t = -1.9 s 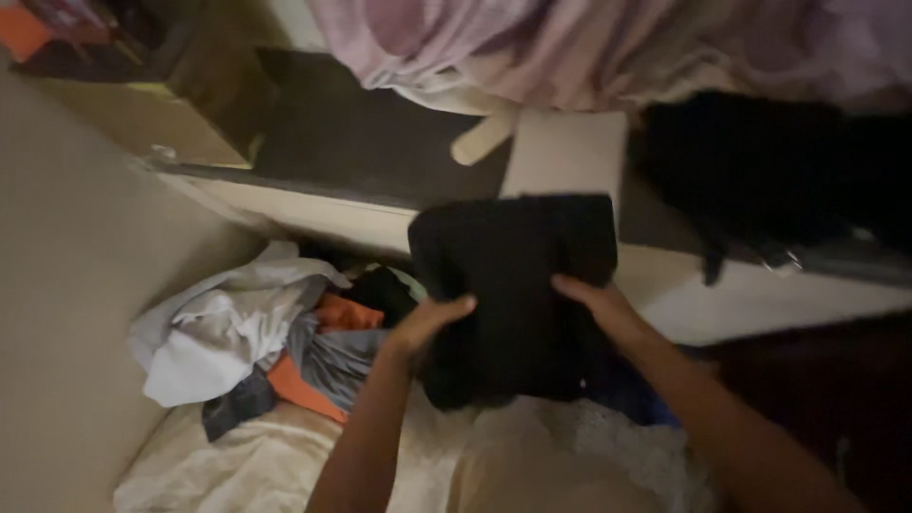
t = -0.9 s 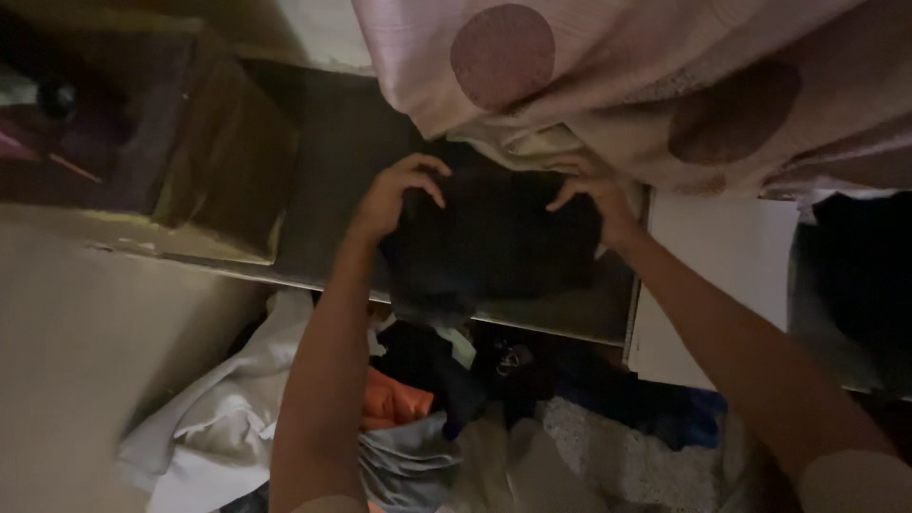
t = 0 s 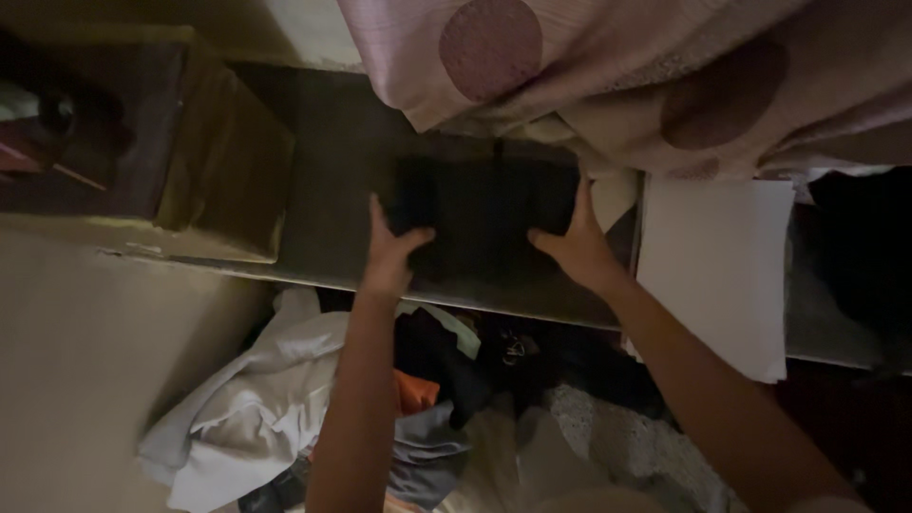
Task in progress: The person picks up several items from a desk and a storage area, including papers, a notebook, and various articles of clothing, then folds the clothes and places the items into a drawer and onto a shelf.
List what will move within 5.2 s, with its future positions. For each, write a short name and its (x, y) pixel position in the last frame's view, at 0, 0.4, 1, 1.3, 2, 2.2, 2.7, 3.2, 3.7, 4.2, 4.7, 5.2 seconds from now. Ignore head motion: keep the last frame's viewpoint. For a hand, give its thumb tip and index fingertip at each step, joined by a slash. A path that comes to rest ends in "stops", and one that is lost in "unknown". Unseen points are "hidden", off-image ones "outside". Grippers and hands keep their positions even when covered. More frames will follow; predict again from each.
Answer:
folded black garment: (482, 221) (463, 203) (490, 212) (496, 213) (511, 182) (510, 183) (511, 164) (551, 200) hidden hidden hidden hidden
small black garment: hidden hidden hidden hidden hidden hidden hidden hidden (716, 375) (716, 375) (708, 399) (694, 502)
left hand: (433, 238)/(393, 194) (398, 192)/(334, 154) (457, 175)/(425, 79) (481, 198)/(473, 147) (457, 185)/(413, 170) (451, 188)/(407, 164) (489, 173)/(474, 145) (798, 496)/(791, 441) outside (675, 501)/(658, 479) (652, 444)/(640, 425) outside
right hand: (529, 236)/(581, 162) (521, 219)/(554, 148) (548, 207)/(550, 187) (558, 204)/(559, 177) (562, 181)/(567, 168) (555, 180)/(558, 183) (534, 226)/(541, 184) (751, 394)/(683, 362) outside (783, 511)/(784, 501) (767, 459)/(773, 443) (716, 495)/(721, 458)

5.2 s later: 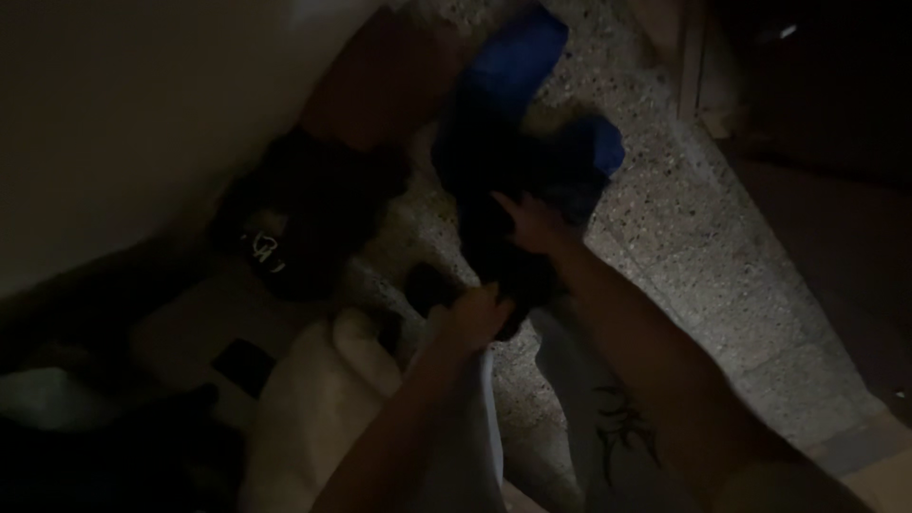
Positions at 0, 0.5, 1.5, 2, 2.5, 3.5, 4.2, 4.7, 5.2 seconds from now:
small black garment: (502, 256) (502, 266) outside (773, 277) (780, 250) (750, 234) (896, 154) (733, 147) (734, 138)
wooden drawer with metal handle: (139, 102) (139, 102) (139, 102) outside outside hidden hidden hidden hidden
left hand: (505, 303)/(492, 303) (495, 278)/(486, 260) unknown
right hand: (510, 238)/(498, 196) (540, 305)/(530, 285) unknown

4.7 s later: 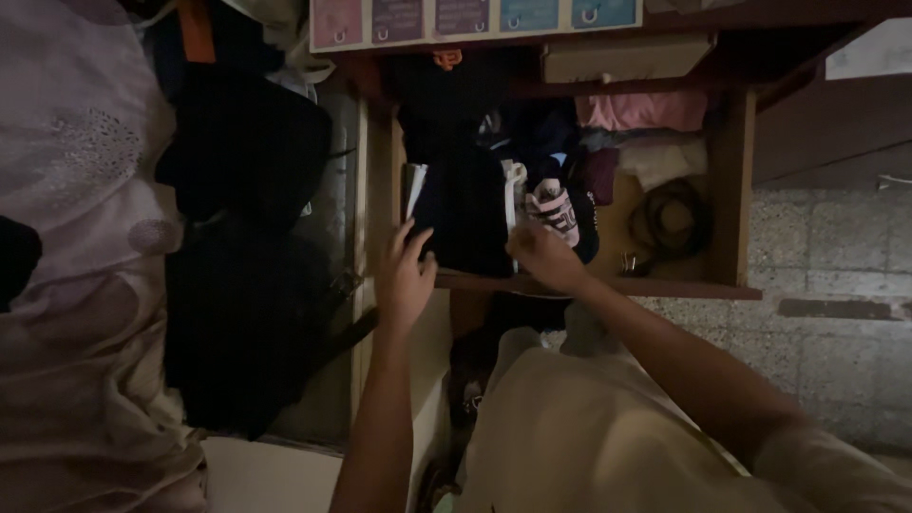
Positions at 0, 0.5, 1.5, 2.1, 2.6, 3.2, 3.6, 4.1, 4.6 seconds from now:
small black garment: (463, 214) (446, 228) (445, 148) hidden hidden hidden hidden hidden hidden
blue and black garment: (524, 313) (524, 313) (524, 313) (524, 313) (524, 313) (524, 313) (497, 263) (532, 278) (552, 246)
wooden drawer with metal handle: (573, 211) (573, 211) (580, 118) (540, 112) (708, 215) stops
left hand: (427, 260)/(427, 233) (449, 285)/(435, 261) (462, 191)/(464, 200) (465, 136)/(463, 131) (471, 281)/(469, 278) (494, 317)/(489, 319) (507, 315)/(500, 316) (526, 328)/(521, 328) (515, 322)/(501, 304)
right hand: (506, 254)/(511, 236) (479, 275)/(469, 240) (602, 194)/(575, 197) (572, 140)/(556, 149) (527, 251)/(528, 254) (543, 270)/(540, 265) (532, 305)/(527, 290) (569, 303)/(567, 289) (615, 208)/(601, 186)

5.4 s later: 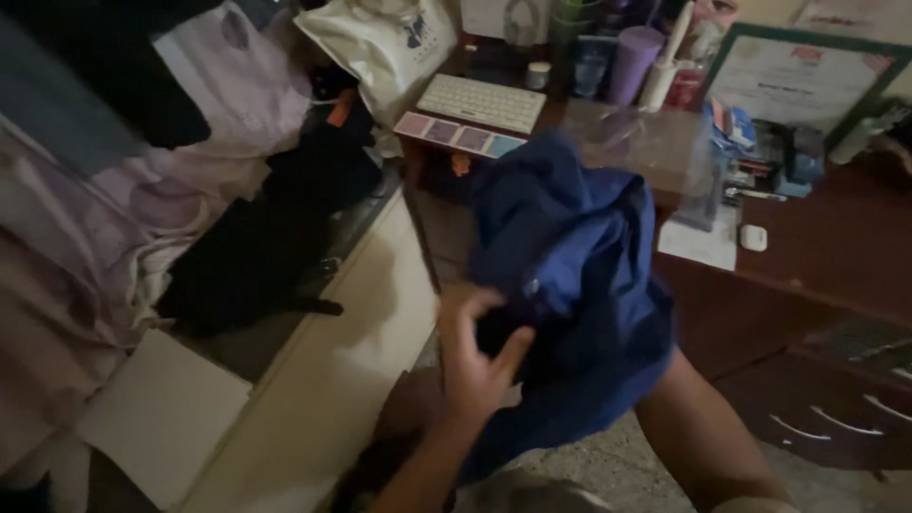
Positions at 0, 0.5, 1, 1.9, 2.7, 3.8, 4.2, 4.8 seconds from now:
blue and black garment: (567, 292) (598, 313) (584, 284) (472, 237) (494, 240) (575, 206) (581, 223) (569, 301)
left hand: (542, 338)/(507, 299) (567, 276)/(557, 230) (479, 245)/(470, 242) (335, 106)/(343, 85) (346, 131)/(355, 115) (484, 173)/(464, 124) (558, 281)/(543, 252) (554, 202)/(547, 181)
right hand: (574, 224)/(542, 215) (640, 236)/(597, 230) (649, 193)/(633, 188) (625, 220)/(620, 179) (651, 140)/(621, 146) (759, 102)/(728, 95) (645, 94)/(618, 74) (620, 270)/(582, 217)

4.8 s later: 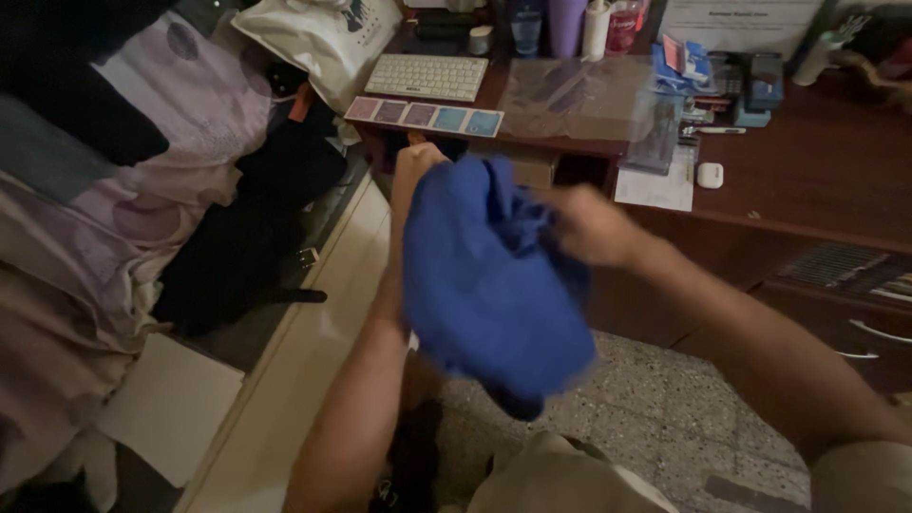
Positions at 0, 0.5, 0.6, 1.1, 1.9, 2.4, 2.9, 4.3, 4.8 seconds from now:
blue and black garment: (496, 282) (501, 227) (496, 246) (522, 212) (507, 202) (481, 215) (422, 242) (167, 335) outside
left hand: (463, 186)/(458, 164) (378, 228)/(366, 163) (353, 226)/(347, 175) (307, 232)/(325, 164) (392, 125)/(413, 120) (335, 160)/(349, 150) (303, 196)/(317, 170) (131, 340)/(140, 307) outside
right hand: (557, 243)/(516, 192) (636, 105)/(625, 67) (629, 137)/(612, 88) (708, 106)/(673, 69) (597, 75)/(565, 78) (597, 95)/(576, 98) (456, 125)/(429, 112) (166, 295)/(194, 287) outside

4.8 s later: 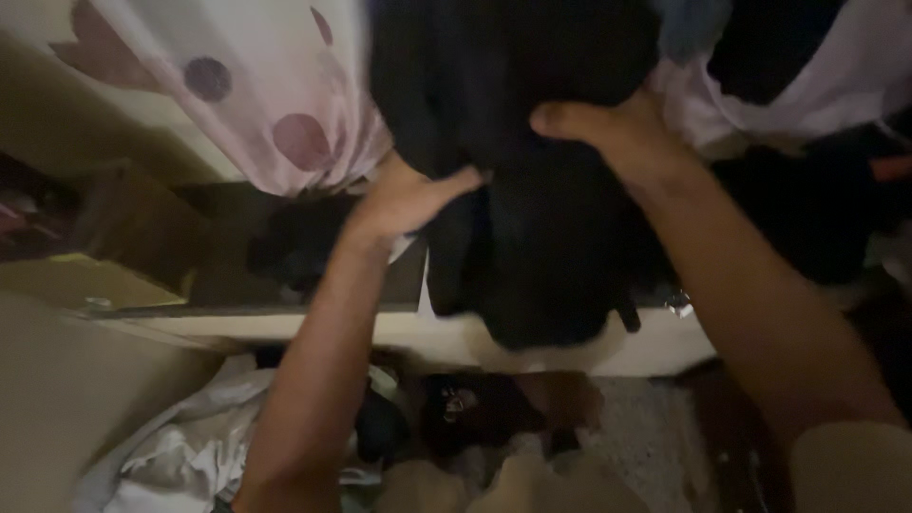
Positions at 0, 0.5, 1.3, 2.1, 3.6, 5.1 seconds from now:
blue and black garment: (520, 157) (540, 241) (500, 222) (486, 187) (508, 269) (409, 192)
left hand: (481, 181)/(473, 137) (452, 275)/(434, 248) (463, 275)/(431, 270) (446, 206)/(453, 216) (464, 281)/(453, 255) (346, 232)/(325, 205)
right hand: (542, 123)/(547, 66) (513, 183)/(509, 157) (557, 223)/(583, 197) (508, 188)/(509, 190) (530, 247)/(511, 238) (460, 176)/(458, 162)

